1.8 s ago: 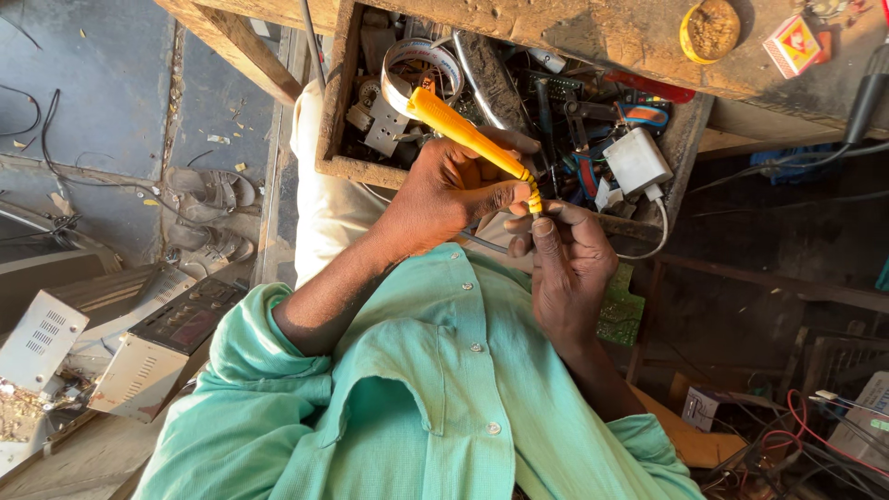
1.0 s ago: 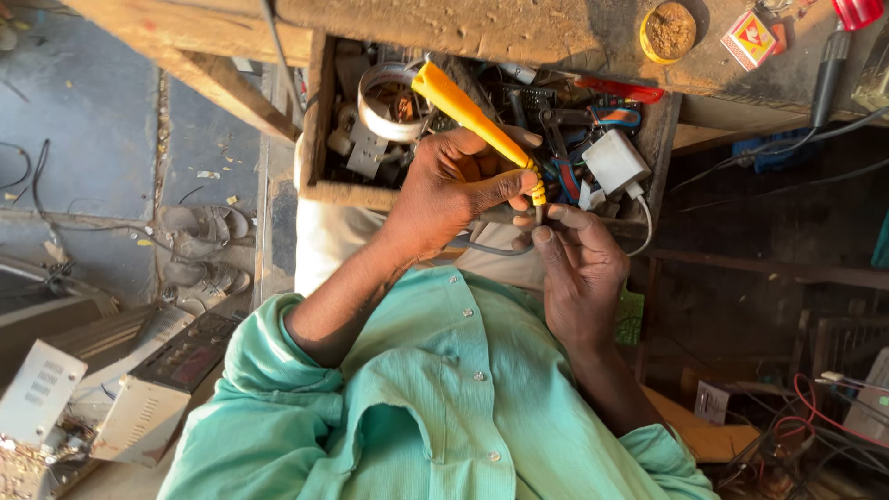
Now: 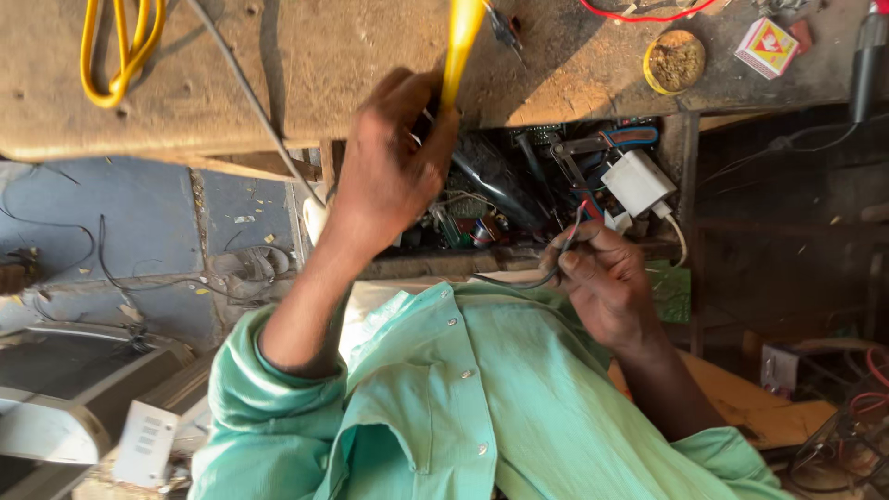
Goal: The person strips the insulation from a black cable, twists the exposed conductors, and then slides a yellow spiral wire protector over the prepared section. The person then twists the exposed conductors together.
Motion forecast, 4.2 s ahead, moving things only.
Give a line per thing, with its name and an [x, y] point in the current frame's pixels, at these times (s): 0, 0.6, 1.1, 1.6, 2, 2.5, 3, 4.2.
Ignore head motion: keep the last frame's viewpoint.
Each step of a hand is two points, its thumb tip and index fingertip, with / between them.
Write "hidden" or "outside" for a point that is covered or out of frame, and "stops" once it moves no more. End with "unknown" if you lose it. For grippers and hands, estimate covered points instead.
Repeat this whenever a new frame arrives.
dark grey cable with red and grey inner wires: [539, 281] [551, 316] [535, 302] [533, 295] [531, 290] [524, 280] [526, 274] [524, 303]
right hand: [571, 259]/[564, 243] [581, 300]/[598, 271] [567, 295]/[563, 277] [563, 294]/[567, 282] [548, 293]/[548, 283] [549, 287]/[551, 278] [545, 279]/[547, 270] [548, 293]/[548, 283]

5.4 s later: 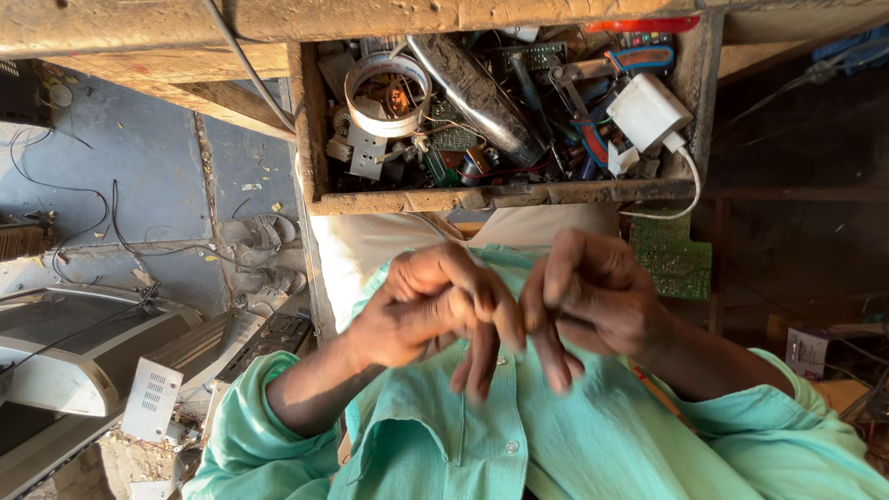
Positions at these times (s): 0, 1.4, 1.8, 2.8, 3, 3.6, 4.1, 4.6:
dark grey cable with red and grey inner wires: [496, 308] [523, 285] [535, 250] [435, 265] [454, 283] [511, 333] [519, 241] [511, 229]
left hand: [455, 302]/[479, 312] [496, 283]/[516, 245] [495, 264]/[501, 256] [464, 361]/[480, 362] [505, 386]/[510, 390] [481, 361]/[489, 359] [498, 282]/[498, 212] [495, 246]/[501, 228]
right hand: [567, 284]/[555, 299] [600, 245]/[591, 236] [565, 250]/[550, 234] [589, 413]/[576, 423] [564, 434]/[562, 437] [595, 351]/[582, 361] [621, 208]/[610, 215] [587, 229]/[571, 208]

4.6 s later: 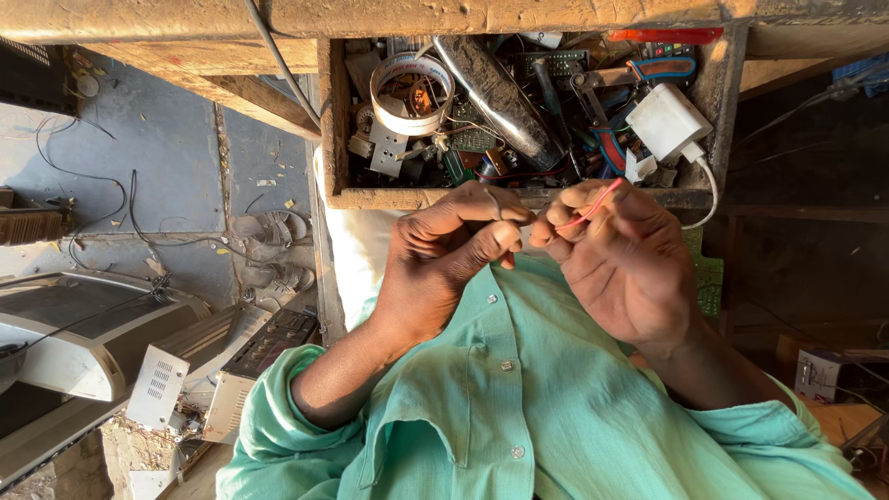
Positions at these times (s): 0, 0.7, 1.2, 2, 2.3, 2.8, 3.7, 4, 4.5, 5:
dark grey cable with red and grey inner wires: [528, 222] [493, 305] [535, 312] [567, 238] [553, 216] [550, 212] [510, 198] [502, 177] [509, 199] [510, 201]
small thin metal blade: hidden hidden hidden hidden hidden hidden hidden [582, 130] [562, 197] [548, 200]
left hand: [510, 238]/[518, 220] [466, 280]/[479, 285] [513, 386]/[521, 395] [538, 273]/[526, 195] [551, 232]/[561, 199] [533, 228]/[541, 211] [491, 213]/[499, 195] [486, 206]/[495, 175] [510, 213]/[509, 186] [513, 216]/[515, 192]
right hand: [606, 225]/[590, 203] [628, 294]/[599, 309] [570, 403]/[566, 400] [674, 208]/[656, 210] [671, 179]/[670, 151] [576, 210]/[579, 199] [583, 151]/[579, 131] [595, 139]/[596, 129] [588, 216]/[587, 200] [558, 218]/[552, 201]

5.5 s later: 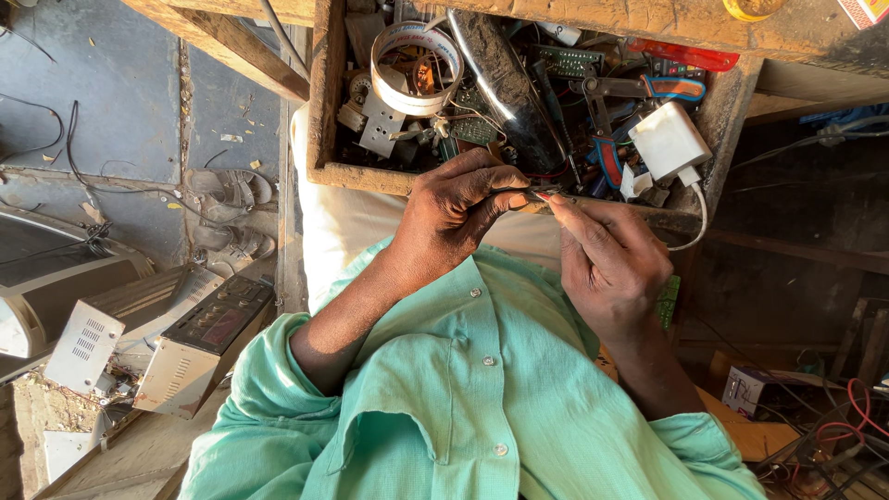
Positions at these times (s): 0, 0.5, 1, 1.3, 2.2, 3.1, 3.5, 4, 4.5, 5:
dark grey cable with red and grey inner wires: [520, 190] [519, 190] [520, 195] [519, 200] [534, 240] [577, 229] [580, 218] [590, 196] [573, 203] [571, 208]
small thin metal blade: [558, 196] [583, 215] [563, 200] [549, 205] hidden hidden hidden hidden [665, 200] [630, 178]
left hand: [523, 205]/[524, 181] [519, 205]/[527, 185] [522, 212]/[526, 195] [521, 214]/[526, 200] [513, 252]/[531, 236] [569, 238]/[583, 199] [576, 357]/[592, 189] [558, 329]/[568, 222] [546, 231]/[564, 200] [543, 233]/[561, 204]
right hand: [568, 213]/[560, 192] [568, 209]/[554, 195] [558, 210]/[546, 201] [544, 215]/[542, 210] [554, 247]/[561, 246] [584, 233]/[588, 231] [598, 218]/[588, 198] [635, 191]/[632, 178] [641, 225]/[650, 203] [597, 200]/[608, 174]

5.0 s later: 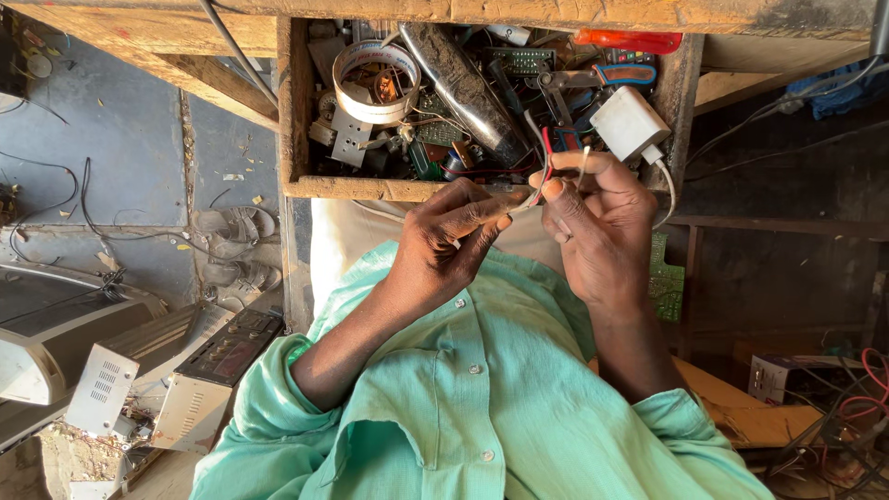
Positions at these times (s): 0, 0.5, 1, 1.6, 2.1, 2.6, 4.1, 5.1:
dark grey cable with red and grey inner wires: [531, 200] [516, 199] [517, 206] [517, 212] [519, 222] [520, 235] [539, 218] [544, 205]
small thin metal blade: [583, 165] [584, 180] [590, 216] [586, 221] [577, 224] [568, 230] [622, 216] [636, 217]
left hand: [506, 226]/[518, 197] [502, 216]/[504, 192] [487, 233]/[510, 196] [489, 236]/[513, 198] [491, 245]/[516, 213] [496, 247]/[514, 224] [539, 242]/[537, 189] [546, 332]/[541, 178]
right hand: [556, 190]/[563, 165] [553, 198]/[561, 166] [553, 213]/[545, 201] [547, 221]/[541, 211] [545, 228]/[538, 218] [543, 237]/[534, 231] [544, 233]/[551, 225] [564, 204]/[562, 210]

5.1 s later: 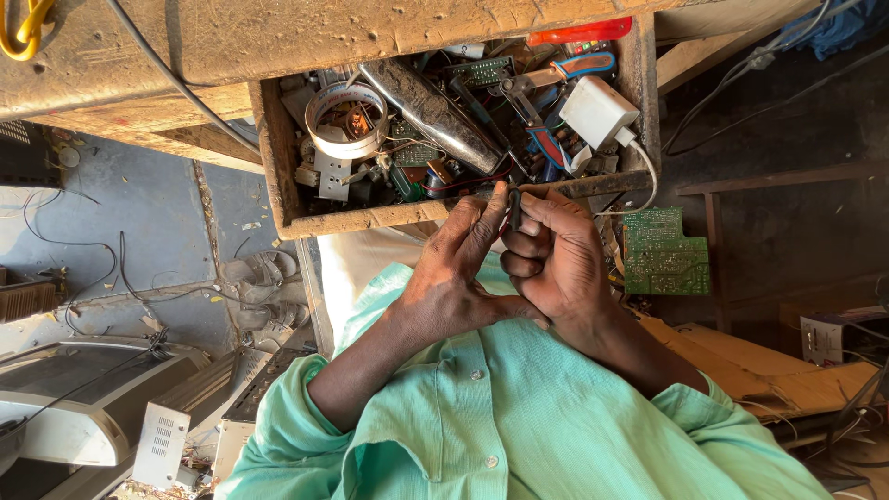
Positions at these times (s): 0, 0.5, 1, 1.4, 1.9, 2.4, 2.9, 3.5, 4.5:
dark grey cable with red and grey inner wires: [514, 208] [507, 207] [500, 207] [495, 204] [495, 209] [503, 225] [490, 209] [494, 216] [494, 219]
small thin metal blade: [608, 204] [697, 84] [550, 151] [546, 174] [541, 201] [557, 192] [539, 206] [566, 213] [558, 217]
left hand: [537, 332]/[501, 184] [531, 287]/[507, 259] [485, 231]/[484, 203] [475, 224]/[475, 196] [480, 231]/[477, 207] [489, 243]/[486, 222] [477, 228]/[479, 207] [474, 237]/[480, 204] [472, 246]/[483, 208]
right hand: [536, 203]/[535, 209] [697, 103]/[681, 98] [537, 196]/[537, 166] [510, 209]/[519, 190] [508, 211]/[514, 194] [524, 207]/[518, 193] [520, 208]/[513, 191] [529, 214]/[518, 205] [526, 221]/[515, 212]

